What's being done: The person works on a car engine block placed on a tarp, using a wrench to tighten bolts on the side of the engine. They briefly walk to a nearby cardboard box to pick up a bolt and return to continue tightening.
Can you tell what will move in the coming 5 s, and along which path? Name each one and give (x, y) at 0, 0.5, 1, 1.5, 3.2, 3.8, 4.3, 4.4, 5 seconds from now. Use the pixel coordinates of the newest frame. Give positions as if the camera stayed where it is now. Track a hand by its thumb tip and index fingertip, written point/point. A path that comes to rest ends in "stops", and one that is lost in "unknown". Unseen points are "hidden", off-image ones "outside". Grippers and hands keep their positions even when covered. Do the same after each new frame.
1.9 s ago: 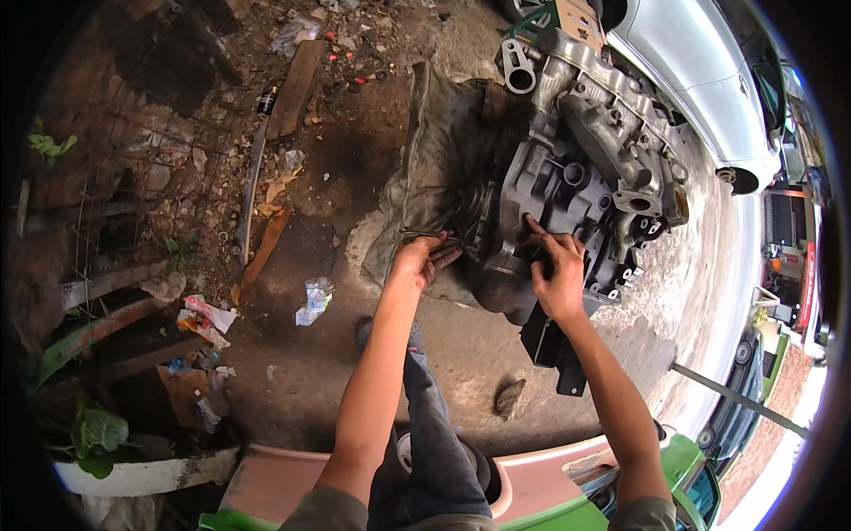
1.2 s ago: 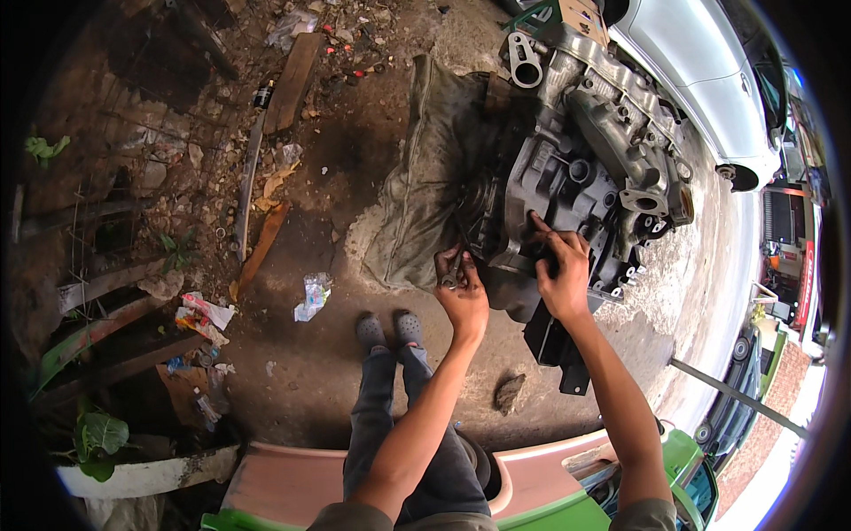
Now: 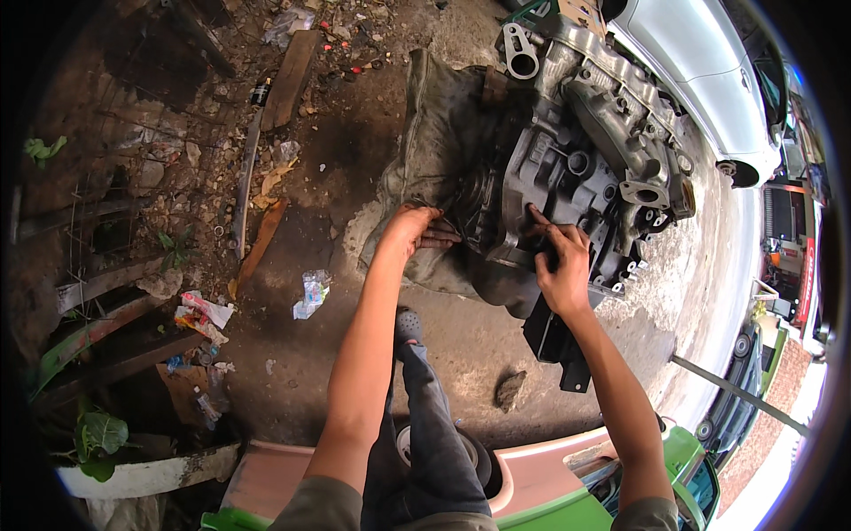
slim metal wrench: (436, 215) (444, 220) (435, 223) (432, 224) (431, 228) (443, 220) (434, 232) (452, 262) (477, 286)
left hand: (438, 208)/(444, 218) (445, 210)/(448, 217) (436, 219)/(443, 222) (435, 218)/(442, 222) (423, 215)/(448, 222) (422, 207)/(444, 216) (428, 223)/(444, 228) (460, 245)/(459, 243) (472, 265)/(471, 265)

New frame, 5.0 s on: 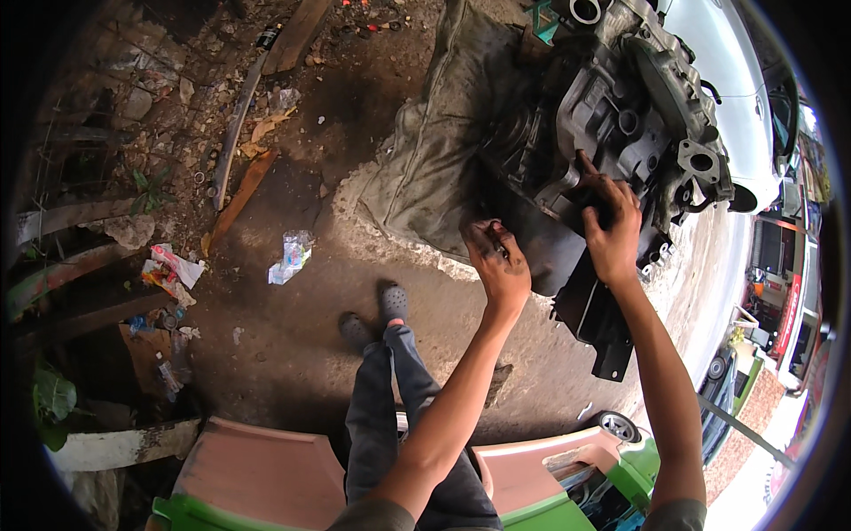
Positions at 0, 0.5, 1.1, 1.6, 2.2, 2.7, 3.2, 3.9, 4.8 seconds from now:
slim metal wrench: (500, 247) (459, 171) (458, 166) (461, 175) (521, 243) (443, 184) (462, 169) (461, 170) (452, 172)
left hand: (498, 221)/(494, 222) (416, 139)/(448, 160) (429, 142)/(450, 145) (431, 162)/(453, 157) (528, 232)/(519, 216) (416, 173)/(436, 180) (436, 158)/(446, 160) (440, 163)/(450, 164) (439, 167)/(458, 167)

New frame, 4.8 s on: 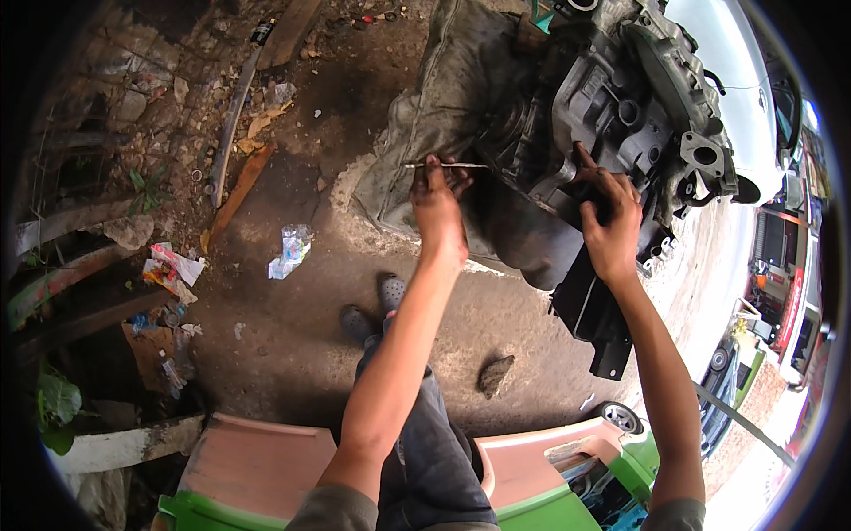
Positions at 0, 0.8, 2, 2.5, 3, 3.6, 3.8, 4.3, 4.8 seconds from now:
slim metal wrench: (447, 165) (459, 205) (416, 194) (464, 162) (460, 162) (439, 159) (434, 165) (423, 168) (437, 162)
left hand: (433, 161)/(453, 160) (469, 172)/(491, 187) (389, 177)/(402, 187) (438, 145)/(445, 148) (432, 149)/(441, 151) (399, 147)/(403, 148) (384, 149)/(398, 158) (371, 144)/(398, 158) (431, 138)/(444, 170)
right hand: (589, 207)/(584, 174) (585, 210)/(580, 181) (576, 212)/(569, 167) (593, 210)/(586, 180) (591, 209)/(586, 180) (572, 204)/(567, 167) (570, 206)/(572, 150) (562, 209)/(564, 151) (559, 211)/(566, 163)

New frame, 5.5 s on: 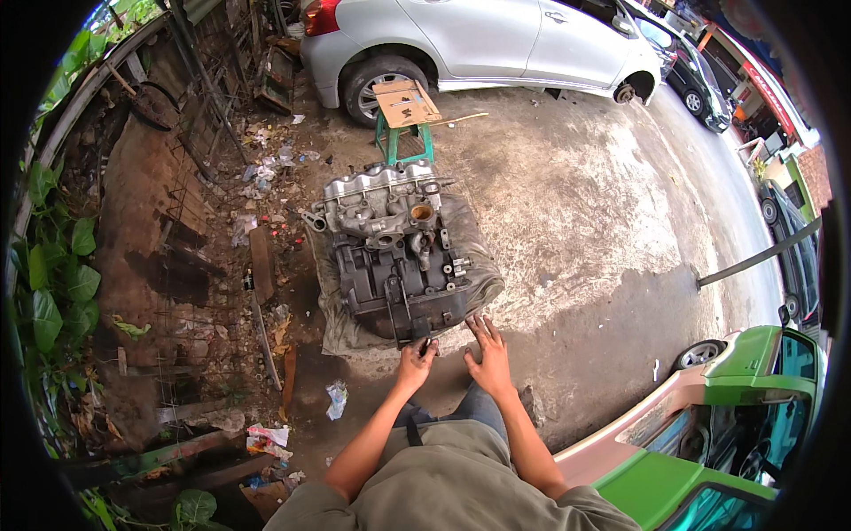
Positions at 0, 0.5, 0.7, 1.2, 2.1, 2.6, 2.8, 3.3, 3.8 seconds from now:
slim metal wrench: (425, 346) (496, 272) (524, 246) (518, 182) (481, 109) (437, 108) (428, 115) (425, 131) (424, 120)
small dark bolt: hidden hidden hidden hidden hidden hidden hidden (432, 125) (432, 107)
left hand: (436, 340)/(432, 352) (504, 265)/(505, 280) (533, 239)/(529, 255) (524, 177)/(527, 188) (483, 102)/(488, 111) (440, 103)/(445, 110) (428, 110)/(434, 117) (423, 123)/(429, 133) (425, 114)/(427, 119)
right hand: (468, 351)/(470, 321) (565, 283)/(561, 259) (584, 247)/(579, 226) (567, 181)/(561, 164) (499, 98)/(491, 95) (455, 101)/(448, 100) (441, 112)/(436, 110) (435, 127)/(431, 124) (433, 107)/(430, 108)

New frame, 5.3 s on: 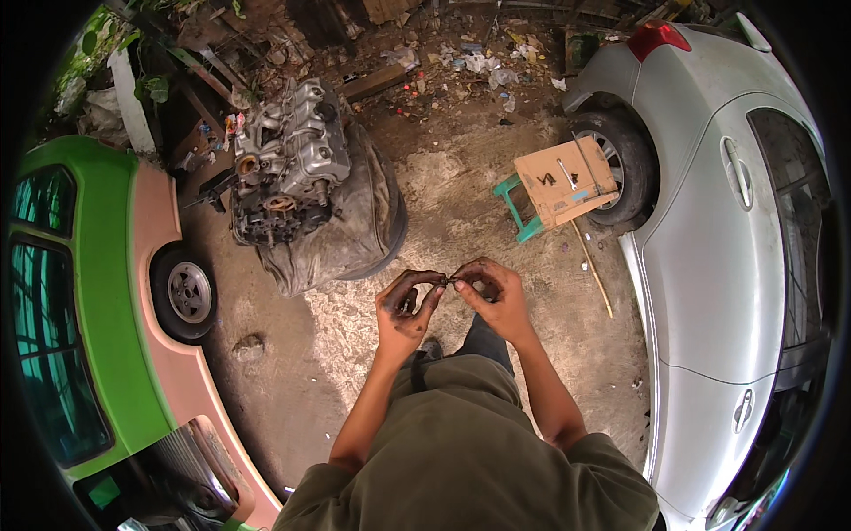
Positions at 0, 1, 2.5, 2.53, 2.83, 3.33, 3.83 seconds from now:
slim metal wrench: (406, 303) (221, 325) (137, 223) (136, 220) (140, 192) (139, 164) (148, 153)
small dark bolt: (448, 280) (236, 303) (148, 212) (147, 210) (150, 186) (147, 161) (156, 152)
left hand: (439, 287)/(438, 278) (234, 310)/(234, 302) (144, 213)/(148, 211) (142, 210)/(147, 209) (145, 185)/(151, 190) (142, 161)/(146, 160) (151, 151)/(156, 150)
right hand: (459, 285)/(459, 276) (240, 309)/(239, 298) (151, 210)/(153, 208) (151, 208)/(153, 205) (150, 183)/(155, 183) (150, 163)/(153, 160) (158, 155)/(162, 153)

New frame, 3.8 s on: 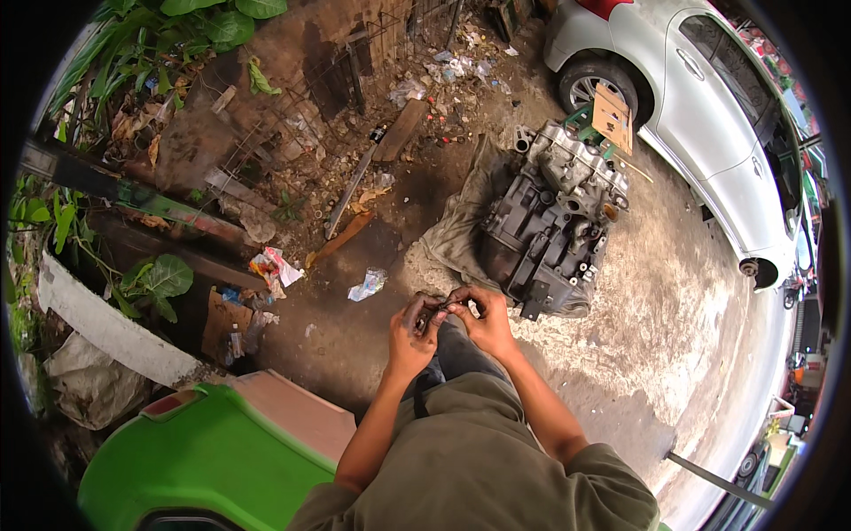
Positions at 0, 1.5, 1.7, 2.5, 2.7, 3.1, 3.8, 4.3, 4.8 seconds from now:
slim metal wrench: (423, 323) (475, 238) (479, 234) (483, 229) (482, 229) (481, 230) stops
small dark bolt: (444, 305) (488, 232) (490, 230) (494, 231) (494, 232) (494, 228) (492, 232) (492, 235) hidden
left hand: (447, 310)/(436, 305) (485, 235)/(484, 234) (489, 234)/(485, 234) (490, 233)/(485, 233) (490, 234)/(486, 234) (491, 232)/(486, 232) (488, 232)/(487, 229) (483, 237)/(483, 233) (485, 239)/(483, 238)
right hand: (450, 306)/(453, 299) (497, 221)/(498, 224) (492, 218)/(499, 224) (504, 216)/(500, 211) (501, 217)/(502, 218) (498, 218)/(498, 218) (500, 223)/(498, 220) (499, 225)/(496, 218) (495, 224)/(493, 214)

